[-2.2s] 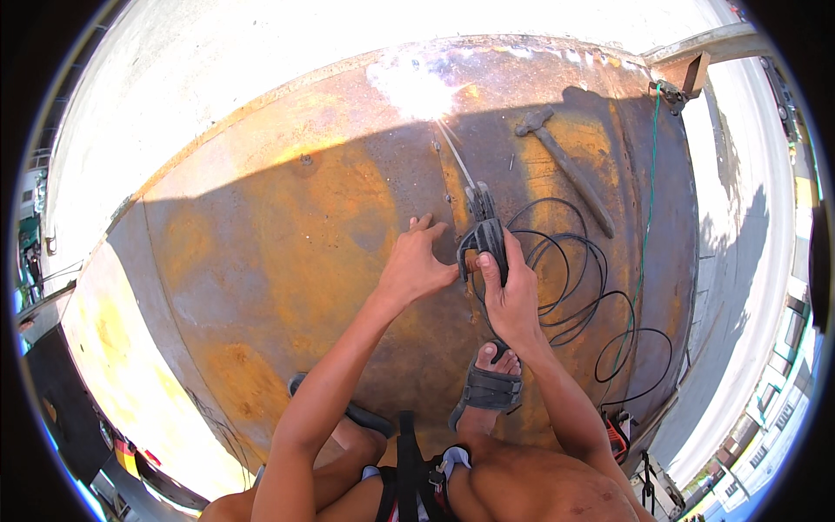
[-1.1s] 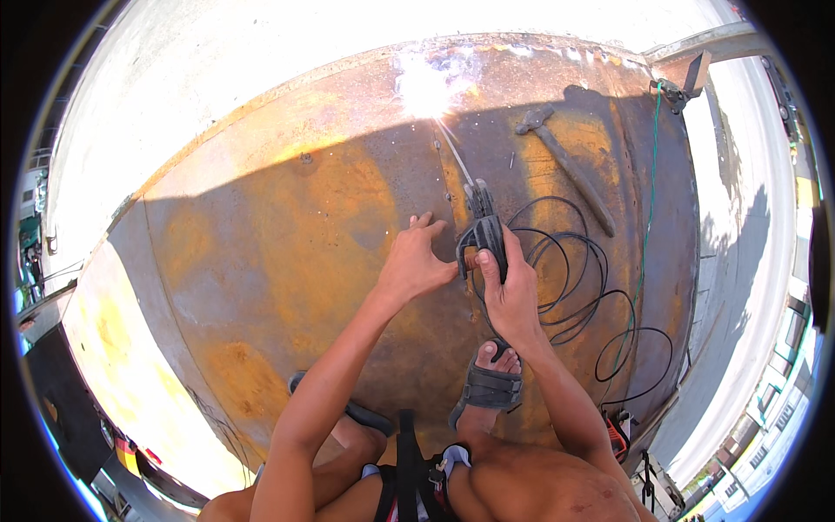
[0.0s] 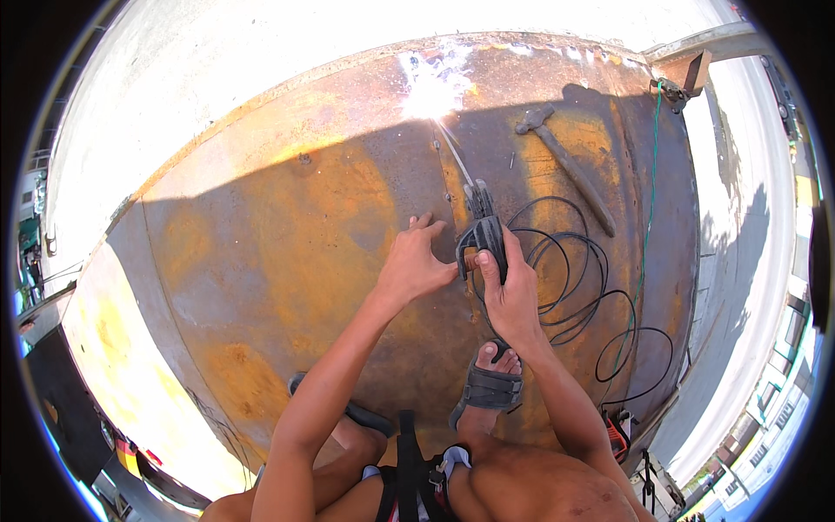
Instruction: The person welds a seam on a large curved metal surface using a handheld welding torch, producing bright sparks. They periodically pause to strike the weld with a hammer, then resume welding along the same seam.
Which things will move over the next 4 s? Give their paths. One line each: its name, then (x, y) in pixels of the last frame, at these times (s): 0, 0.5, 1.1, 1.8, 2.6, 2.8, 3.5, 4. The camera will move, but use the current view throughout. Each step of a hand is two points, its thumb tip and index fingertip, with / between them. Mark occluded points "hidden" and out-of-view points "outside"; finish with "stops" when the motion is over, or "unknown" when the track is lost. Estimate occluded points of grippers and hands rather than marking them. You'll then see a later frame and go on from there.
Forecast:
black welding torch with electrode: (487, 232) (486, 232) (486, 231) (499, 230) (495, 223) (494, 230) (421, 270) (413, 279)
hammer with long handle: (565, 162) (565, 162) (565, 162) (565, 162) (565, 162) (565, 162) (566, 156) (492, 132)
left hand: (476, 262)/(437, 223) (477, 262)/(436, 222) (476, 261)/(439, 222) (482, 261)/(438, 218) (489, 259)/(435, 221) (470, 232)/(449, 214) (433, 276)/(427, 257) (425, 288)/(421, 268)
right hand: (482, 251)/(496, 225) (482, 251)/(497, 226) (481, 251)/(496, 226) (462, 269)/(504, 222) (465, 266)/(517, 202) (475, 264)/(514, 214) (578, 182)/(590, 172) (509, 140)/(519, 164)

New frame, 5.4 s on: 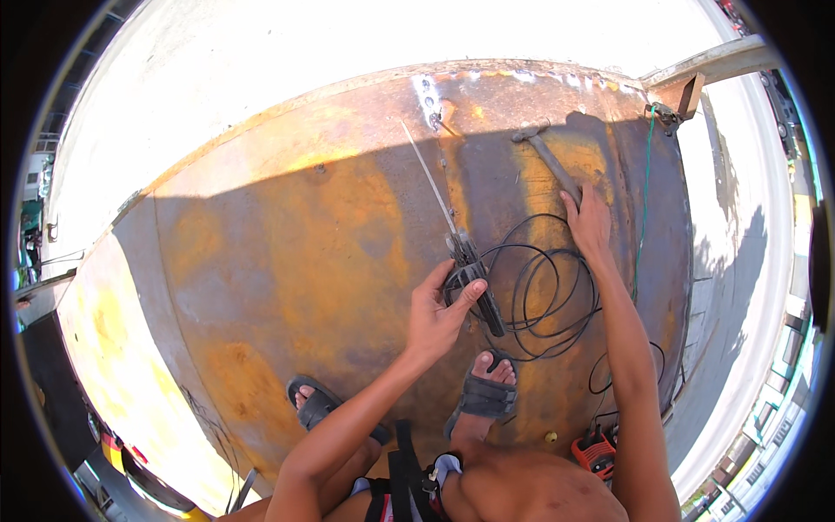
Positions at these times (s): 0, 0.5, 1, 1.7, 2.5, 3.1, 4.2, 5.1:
black welding torch with electrode: (472, 277) (494, 246) (483, 242) (484, 240) (484, 243) (484, 238) stops
left hand: (483, 281)/(472, 264) (476, 269)/(474, 231) (472, 265)/(459, 226) stops
right hand: (563, 189)/(581, 186) (492, 272)/(502, 249) (483, 267)/(498, 238) (482, 263)/(496, 237) (482, 267)/(498, 240) (484, 262)/(498, 235) stops

